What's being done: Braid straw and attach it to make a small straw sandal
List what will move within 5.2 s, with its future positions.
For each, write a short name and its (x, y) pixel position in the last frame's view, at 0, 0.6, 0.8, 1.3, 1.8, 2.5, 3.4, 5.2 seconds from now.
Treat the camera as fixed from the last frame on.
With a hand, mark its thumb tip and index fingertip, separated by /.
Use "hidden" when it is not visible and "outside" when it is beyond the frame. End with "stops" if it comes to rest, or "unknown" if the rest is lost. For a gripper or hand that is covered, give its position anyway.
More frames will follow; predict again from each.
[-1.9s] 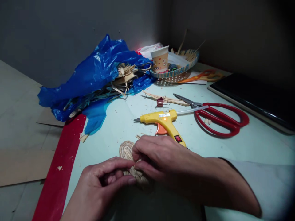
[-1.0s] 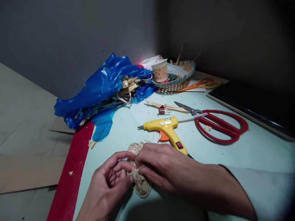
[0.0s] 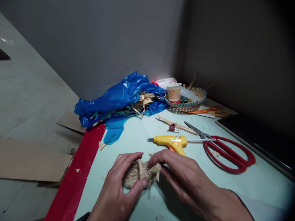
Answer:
small woven straw sandal: (139, 174) (140, 196) (143, 199) (146, 198) (142, 201) (142, 207) (143, 200) outside
left hand: (143, 176)/(144, 156) (145, 174)/(144, 180) (148, 176)/(146, 182) (152, 181)/(145, 185) (149, 175)/(143, 180) (145, 177)/(141, 182) (148, 176)/(143, 179) (61, 193)/(68, 193)
right hand: (160, 166)/(152, 169) (156, 179)/(148, 184) (155, 177)/(147, 181) (152, 181)/(151, 193) (159, 199)/(149, 200) (166, 202)/(165, 215) (155, 168)/(151, 171) unknown

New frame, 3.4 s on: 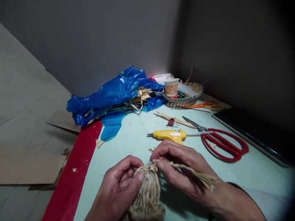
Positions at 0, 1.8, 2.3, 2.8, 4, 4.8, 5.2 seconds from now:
small woven straw sandal: (147, 193) outside outside (105, 178) (137, 135) (147, 144) (146, 146)
left hand: (151, 170)/(145, 173) (58, 194)/(65, 194) (61, 187)/(69, 188) (107, 150)/(108, 147) (137, 119)/(135, 121) (143, 126)/(149, 120) (141, 126)/(149, 123)

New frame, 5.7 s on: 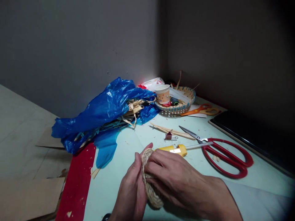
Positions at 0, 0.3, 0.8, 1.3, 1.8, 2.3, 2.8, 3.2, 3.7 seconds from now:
small woven straw sandal: (150, 179) (152, 173) (151, 173) (155, 173) (154, 176) (149, 175) (149, 209) (161, 183) (157, 165)
left hand: (139, 150)/(154, 143) (153, 166)/(155, 147) (159, 175)/(156, 150) (162, 168)/(162, 148) (151, 163)/(151, 146) (145, 161)/(146, 152) (142, 188)/(144, 178) (155, 179)/(152, 160) (155, 168)/(151, 154)
right hand: (149, 177)/(148, 180) (154, 169)/(153, 175) (152, 178)/(154, 186) (157, 172)/(163, 184) (160, 155)/(161, 160) (165, 139)/(162, 152) (165, 194)/(159, 184) (161, 179)/(156, 174) (162, 168)/(153, 168)

